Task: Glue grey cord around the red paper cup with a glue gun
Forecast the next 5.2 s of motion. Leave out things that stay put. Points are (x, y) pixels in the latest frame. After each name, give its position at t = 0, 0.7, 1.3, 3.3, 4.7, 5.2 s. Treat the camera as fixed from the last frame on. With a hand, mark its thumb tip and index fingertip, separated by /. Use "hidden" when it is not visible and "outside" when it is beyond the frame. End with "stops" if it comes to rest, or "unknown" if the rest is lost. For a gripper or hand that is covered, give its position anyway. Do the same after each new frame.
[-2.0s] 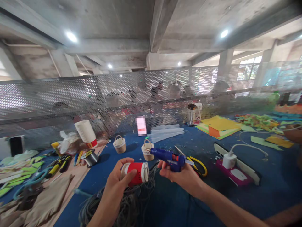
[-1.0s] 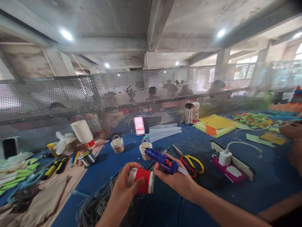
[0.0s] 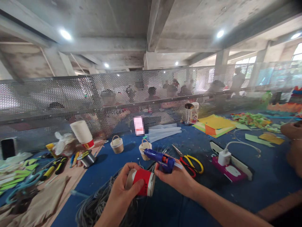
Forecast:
red paper cup: (142, 182) (142, 183) (132, 173) (128, 168) stops
blue glue gun: (161, 160) (161, 160) (166, 160) (162, 167) (163, 164) (164, 163)
grey cord: (153, 168) (153, 168) (146, 183) (141, 177) stops
left hand: (145, 176)/(138, 172) (143, 176)/(136, 170) (134, 167)/(127, 163) (132, 167)/(123, 163) stops
right hand: (155, 170)/(158, 166) (156, 172)/(156, 170) (157, 171)/(159, 170) (161, 182)/(163, 178) (161, 174)/(161, 173) (160, 174)/(164, 171)

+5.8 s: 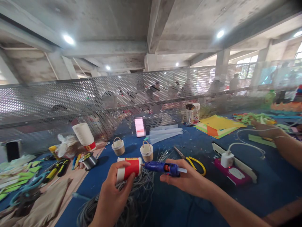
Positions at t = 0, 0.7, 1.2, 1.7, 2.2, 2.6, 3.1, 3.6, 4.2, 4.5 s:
blue glue gun: (164, 168) (164, 168) (164, 167) (164, 166) (165, 165) (166, 164) (166, 164) (169, 157) (169, 156) (169, 161)

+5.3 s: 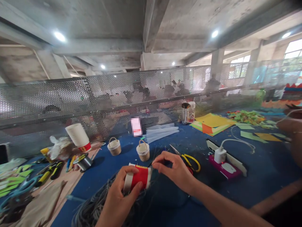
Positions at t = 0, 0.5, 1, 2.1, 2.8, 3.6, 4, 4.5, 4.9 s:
left hand: (142, 179)/(136, 174) (143, 181)/(137, 175) (141, 181)/(135, 175) (140, 183)/(134, 178) (138, 182)/(131, 168) (137, 174)/(135, 173) stops
right hand: (154, 164)/(154, 166) (155, 164)/(155, 165) (155, 165)/(156, 166) (154, 168)/(155, 170) (153, 166)/(153, 169) (152, 170)/(152, 172) (152, 170)/(152, 172) stops

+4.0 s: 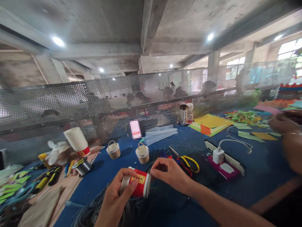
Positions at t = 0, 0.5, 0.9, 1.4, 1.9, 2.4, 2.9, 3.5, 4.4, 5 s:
red paper cup: (137, 183) (137, 183) (137, 183) (136, 184) (137, 184) (137, 185) (138, 185) (136, 182) (139, 186) (126, 173)
grey cord: (150, 175) (151, 175) (151, 174) (151, 174) (151, 175) (151, 177) (151, 178) (150, 171) (148, 174) (143, 177)
left hand: (137, 177)/(134, 177) (137, 177)/(134, 178) (136, 178)/(134, 178) (136, 177)/(134, 178) (137, 179)/(135, 180) (138, 180)/(134, 181) (139, 181)/(134, 183) (135, 179)/(132, 181) (141, 178)/(136, 170) (133, 170)/(126, 167)
right hand: (151, 172)/(152, 174) (151, 171)/(152, 174) (152, 171)/(153, 173) (153, 170)/(154, 173) (152, 172)/(154, 173) (152, 175)/(153, 176) (152, 178)/(154, 177) (154, 170)/(152, 166) (151, 175)/(149, 173) (164, 157)/(163, 159)

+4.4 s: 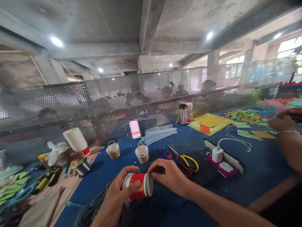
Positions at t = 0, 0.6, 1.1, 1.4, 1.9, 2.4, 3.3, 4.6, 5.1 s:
red paper cup: (138, 186) (126, 173) (125, 173) (124, 174) (124, 174) (124, 174) (123, 174) (124, 174) (125, 174)
blue glue gun: (165, 156) (165, 156) (165, 156) (162, 161) (150, 143) (139, 169) (145, 173) (152, 170) (154, 168)
grey cord: (147, 174) (142, 177) (143, 178) (142, 178) (139, 177) (137, 180) (136, 181) (139, 180) (139, 179)
left hand: (140, 178)/(136, 170) (132, 170)/(125, 167) (131, 170)/(124, 167) (131, 170)/(125, 167) (129, 169)/(124, 166) (129, 169)/(124, 166) (129, 169)/(123, 166) (132, 172)/(124, 168) (133, 173)/(126, 169)
right hand: (150, 174)/(148, 173) (163, 157)/(162, 159) (175, 164)/(176, 157) (175, 162)/(172, 158) (171, 149)/(170, 153) (155, 181)/(159, 181) (158, 180)/(159, 181) (158, 176)/(162, 178) (159, 174)/(163, 176)

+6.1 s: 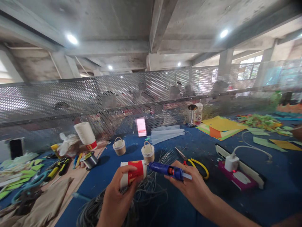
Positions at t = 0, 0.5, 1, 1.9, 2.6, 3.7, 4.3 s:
red paper cup: (134, 172) (134, 172) (134, 172) (133, 172) (130, 173) (137, 181) (138, 183)
blue glue gun: (167, 170) (168, 169) (170, 166) (185, 153) (183, 160) stops
grey cord: (148, 180) (148, 179) (149, 179) (148, 179) (147, 177) (151, 175) (152, 175)
left hand: (138, 177)/(134, 171) (139, 178)/(136, 174) (139, 180)/(137, 175) (140, 173)/(132, 168) (137, 171)/(130, 165) (145, 179)/(136, 169) (146, 180)/(137, 171)
right hand: (168, 175)/(174, 179) (168, 174)/(173, 177) (167, 172)/(170, 172) (192, 157)/(188, 148) (177, 161)/(175, 155) (153, 169)/(153, 170) (153, 170)/(154, 171)

